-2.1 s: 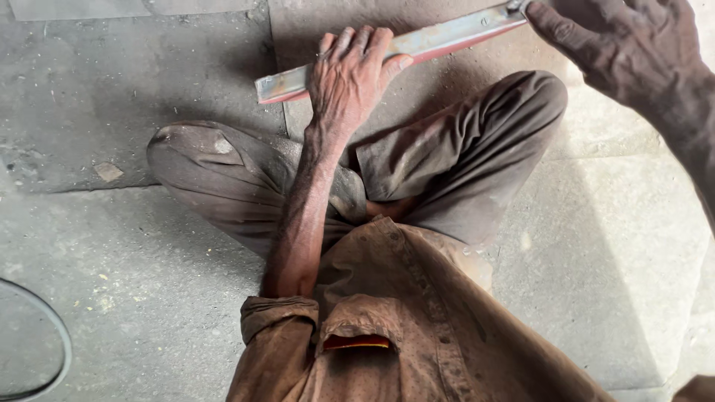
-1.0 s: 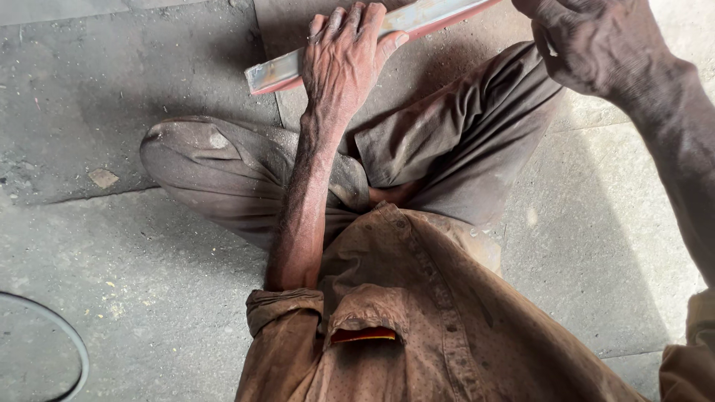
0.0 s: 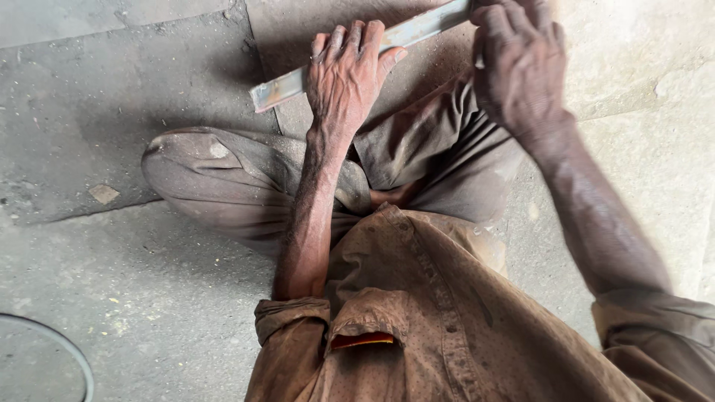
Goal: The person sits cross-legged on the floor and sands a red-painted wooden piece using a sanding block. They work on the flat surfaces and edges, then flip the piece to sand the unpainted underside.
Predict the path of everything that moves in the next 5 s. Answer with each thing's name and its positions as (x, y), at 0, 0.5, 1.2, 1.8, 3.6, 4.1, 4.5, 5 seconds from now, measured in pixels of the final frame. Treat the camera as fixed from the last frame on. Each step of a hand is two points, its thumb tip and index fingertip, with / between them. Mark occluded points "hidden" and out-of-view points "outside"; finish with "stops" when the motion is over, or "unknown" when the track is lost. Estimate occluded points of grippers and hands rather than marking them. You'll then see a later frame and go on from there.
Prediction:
red-painted panel with gray edges: (402, 36) (405, 31) (404, 24) (409, 12) (378, 25) (380, 22) (351, 27) (368, 17)
sandpaper block: (480, 56) (512, 59) (548, 51) hidden (292, 88) (294, 89) (362, 72) (444, 52)
left hand: (402, 48)/(373, 25) (397, 46)/(369, 23) (397, 43)/(369, 16) (283, 73)/(259, 47) (245, 23)/(250, 36) (249, 37)/(246, 37) (286, 25)/outside (280, 34)/(262, 6)
right hand: (479, 42)/(481, 27) (521, 27)/(512, 10) (545, 17)/outside (342, 72)/(302, 37) (300, 71)/(300, 18) (292, 64)/(289, 17) unknown

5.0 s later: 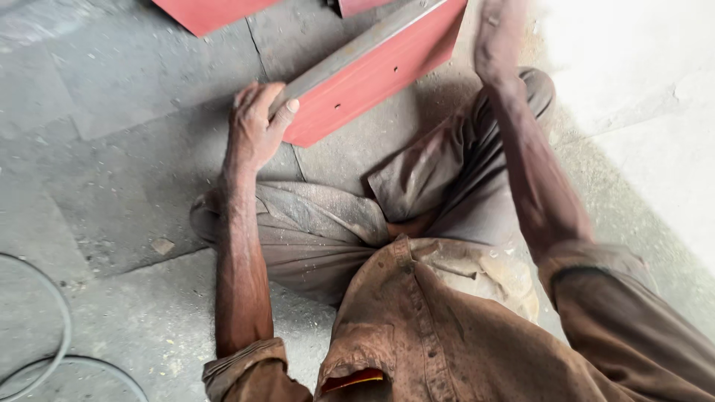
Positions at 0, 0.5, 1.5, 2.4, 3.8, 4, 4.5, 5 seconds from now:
red-painted panel with gray edges: (369, 76) (335, 79) (427, 49) (435, 65) (432, 71) (425, 76) (425, 80) (421, 82)
sandpaper block: (442, 94) (519, 65) (518, 47) (524, 53) (476, 112) (457, 123) (447, 128) (450, 152)
left hand: (296, 102)/(280, 81) outside (375, 15)/(392, 32) (350, 59)/(375, 76) (375, 52)/(399, 65) (381, 54)/(402, 66) (397, 57)/(412, 67) (387, 59)/(405, 65)
right hand: (482, 14)/outside (540, 72)/(518, 64) (491, 62)/outside (481, 88)/(493, 29) (439, 137)/(447, 69) (428, 151)/(439, 77) (433, 155)/(433, 83) (444, 156)/(429, 98)

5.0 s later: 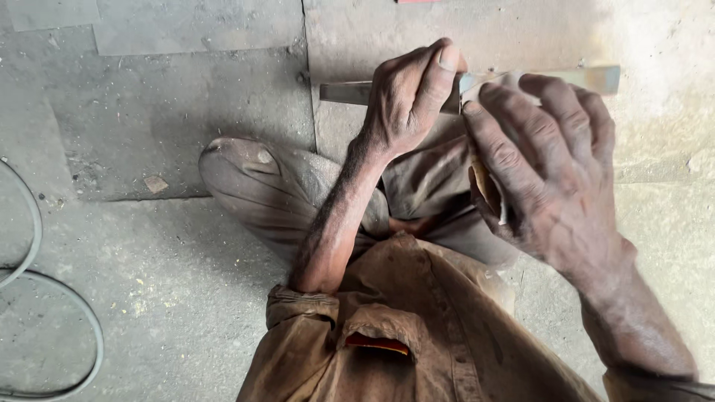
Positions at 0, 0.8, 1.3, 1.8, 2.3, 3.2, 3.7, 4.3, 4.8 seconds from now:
red-painted panel with gray edges: (471, 86) (445, 74) (469, 64) (502, 50) (430, 70) (405, 66) (410, 66) (443, 26) (402, 53)
sandpaper block: (480, 162) (445, 109) (430, 84) (413, 56) hidden hidden hidden (405, 56) (529, 27)
left hand: (447, 54)/(458, 66) (416, 44)/(435, 61) (376, 32)/(397, 50) (380, 22)/(396, 45) (353, 31)/(375, 53) (327, 24)/(347, 47) (325, 20)/(344, 43) outside/(344, 21) outside/(332, 11)
right hand: (471, 165)/(478, 104) (459, 136)/(509, 66) (488, 92)/(546, 20) (436, 127)/(476, 52) (470, 103)/(505, 34) (438, 112)/(491, 48) (450, 93)/(506, 41) (403, 94)/(460, 36) (450, 65)/(512, 12)

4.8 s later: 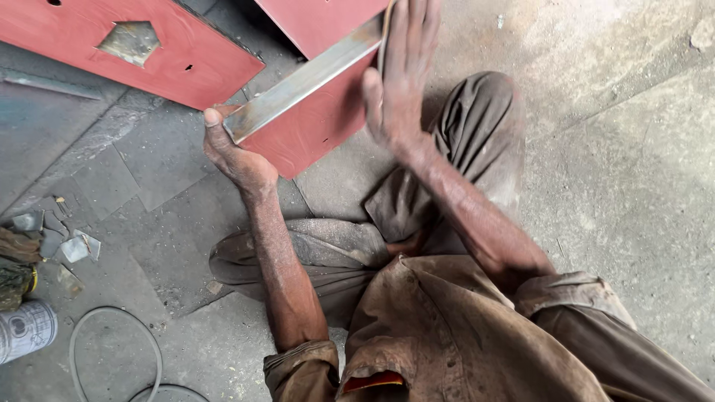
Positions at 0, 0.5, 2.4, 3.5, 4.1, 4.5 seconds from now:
red-painted panel with gray edges: (315, 109) (387, 56) (354, 98) (310, 105) (310, 105) (353, 106)
sandpaper block: (384, 42) (309, 136) (353, 90) (351, 45) (371, 42) (429, 81)
left hand: (205, 115)/(246, 112) (260, 85)/(298, 83) (309, 42)/(314, 46) (215, 103)/(256, 100) (213, 103)/(251, 101) (254, 108)/(291, 109)
right hand: (339, 107)/(363, 40) (338, 144)/(329, 86) (379, 105)/(352, 73) (334, 106)/(347, 38) (356, 93)/(369, 33) (413, 83)/(427, 22)

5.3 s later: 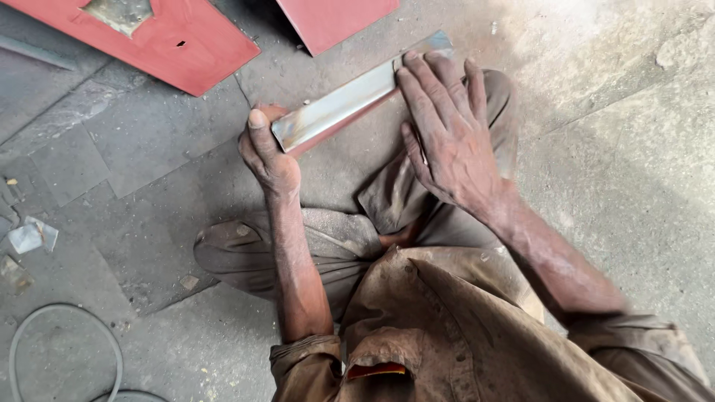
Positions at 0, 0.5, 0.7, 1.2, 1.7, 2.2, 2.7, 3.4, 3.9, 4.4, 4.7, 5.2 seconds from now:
red-painted panel with gray edges: (352, 106) (357, 94) (345, 101) (316, 109) (298, 113) (332, 91) (284, 129) (296, 151) (299, 142) (272, 152) (290, 142) (296, 140)
sandpaper block: (404, 100) (428, 71) (412, 69) (371, 66) (394, 60) (417, 54) (313, 123) (385, 121) (386, 110) (290, 157) (381, 110) (379, 113)
left hand: (253, 117)/(288, 121) (259, 106)/(293, 103) (245, 108)/(280, 109) (223, 109)/(260, 110) (195, 121)/(234, 121) (217, 122)/(250, 116) (211, 142)/(219, 117) (192, 199)/(211, 169) (217, 184)/(230, 153) (214, 170)/(228, 146) (188, 180)/(199, 150) (204, 178)/(216, 150)
right hand: (413, 120)/(418, 58) (414, 101)/(421, 44) (421, 93)/(423, 41) (356, 93)/(387, 28) (333, 119)/(347, 55) (405, 71)/(413, 21) (334, 125)/(317, 71) (400, 120)/(387, 82) (375, 132)/(353, 88) (340, 150)/(311, 118) (385, 129)/(374, 83) (371, 132)/(361, 78)

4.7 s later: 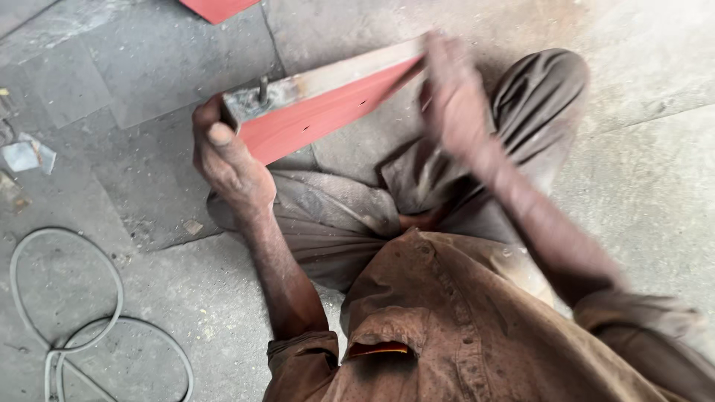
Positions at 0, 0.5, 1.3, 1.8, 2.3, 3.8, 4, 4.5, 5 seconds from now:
red-painted panel with gray edges: (326, 103) (334, 101) (318, 108) (328, 111) (329, 105) (305, 81) (285, 117) (396, 73) (385, 79)
sandpaper block: (427, 76) (426, 80) (438, 80) (444, 79) (433, 86) (316, 111) (313, 101) (294, 119) (279, 142)
left hand: (211, 133)/(222, 96) (229, 133)/(242, 98) (254, 121)/(265, 91) (196, 144)/(219, 111) (217, 132)/(235, 99) (257, 77)/(259, 57) (260, 76)/(263, 53) (270, 88)/(258, 62) (255, 105)/(263, 78)
right hand: (425, 98)/(426, 43) (412, 100)/(415, 35) (373, 138)/(365, 81) (439, 92)/(445, 42) (422, 97)/(424, 39) (352, 132)/(300, 104) (357, 150)/(306, 93) (324, 146)/(292, 89) (318, 167)/(289, 114)

